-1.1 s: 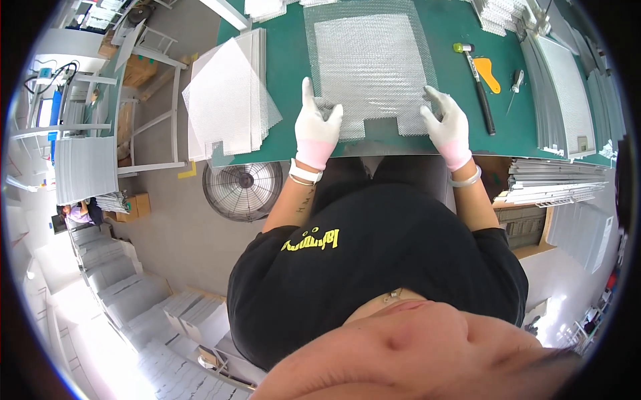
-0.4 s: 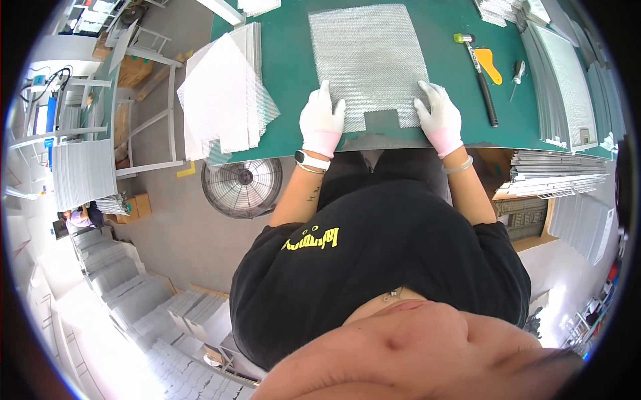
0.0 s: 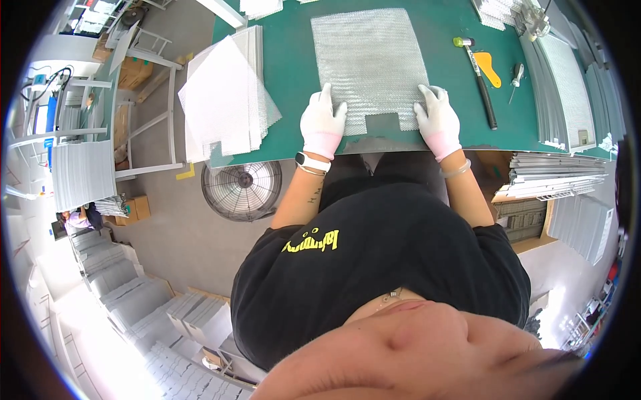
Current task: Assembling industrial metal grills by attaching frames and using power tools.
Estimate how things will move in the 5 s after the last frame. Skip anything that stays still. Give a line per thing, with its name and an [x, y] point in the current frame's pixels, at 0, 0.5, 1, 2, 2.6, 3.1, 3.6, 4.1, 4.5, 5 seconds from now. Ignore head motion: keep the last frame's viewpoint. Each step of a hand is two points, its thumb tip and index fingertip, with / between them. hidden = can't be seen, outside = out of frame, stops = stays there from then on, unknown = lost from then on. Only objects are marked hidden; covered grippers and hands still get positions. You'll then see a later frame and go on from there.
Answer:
notched fine white mesh sheet: [227, 98] [227, 98] [205, 100] [368, 68] [370, 66] [377, 65] stops
notched coarse metal mesh sheet: hidden hidden hidden hidden hidden hidden hidden hidden outside [421, 5]
left hand: [345, 105]/[327, 84] [344, 101]/[338, 83] [329, 118]/[324, 98] [344, 109]/[324, 79] [345, 111]/[325, 82] [339, 105]/[330, 79] [313, 152]/[289, 125] [318, 147]/[297, 117] [331, 133]/[317, 103] [407, 43]/[410, 25]
right hand: [418, 104]/[423, 87] [327, 93]/[322, 74] [243, 79]/[234, 59] [418, 99]/[421, 78] [417, 101]/[419, 83] [479, 26]/[484, 21] [482, 132]/[514, 114] unknown

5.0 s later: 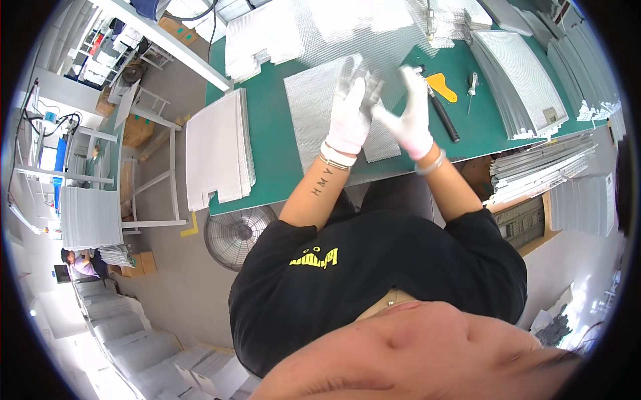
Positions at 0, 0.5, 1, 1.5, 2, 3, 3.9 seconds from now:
notched coarse metal mesh sheet: [359, 48] [330, 105] [336, 113] [342, 108] [355, 109] stops
left hand: [356, 83]/[360, 67] [317, 148]/[289, 127] [327, 145]/[302, 124] [319, 144]/[296, 121] [284, 145]/[278, 118] [278, 138]/[271, 115] [276, 135]/[269, 114]
right hand: [381, 107]/[405, 67] [392, 133]/[400, 97] [386, 130]/[388, 111] [381, 131]/[381, 122] [495, 227]/[497, 223] [480, 260]/[475, 248] [478, 257]/[475, 250]

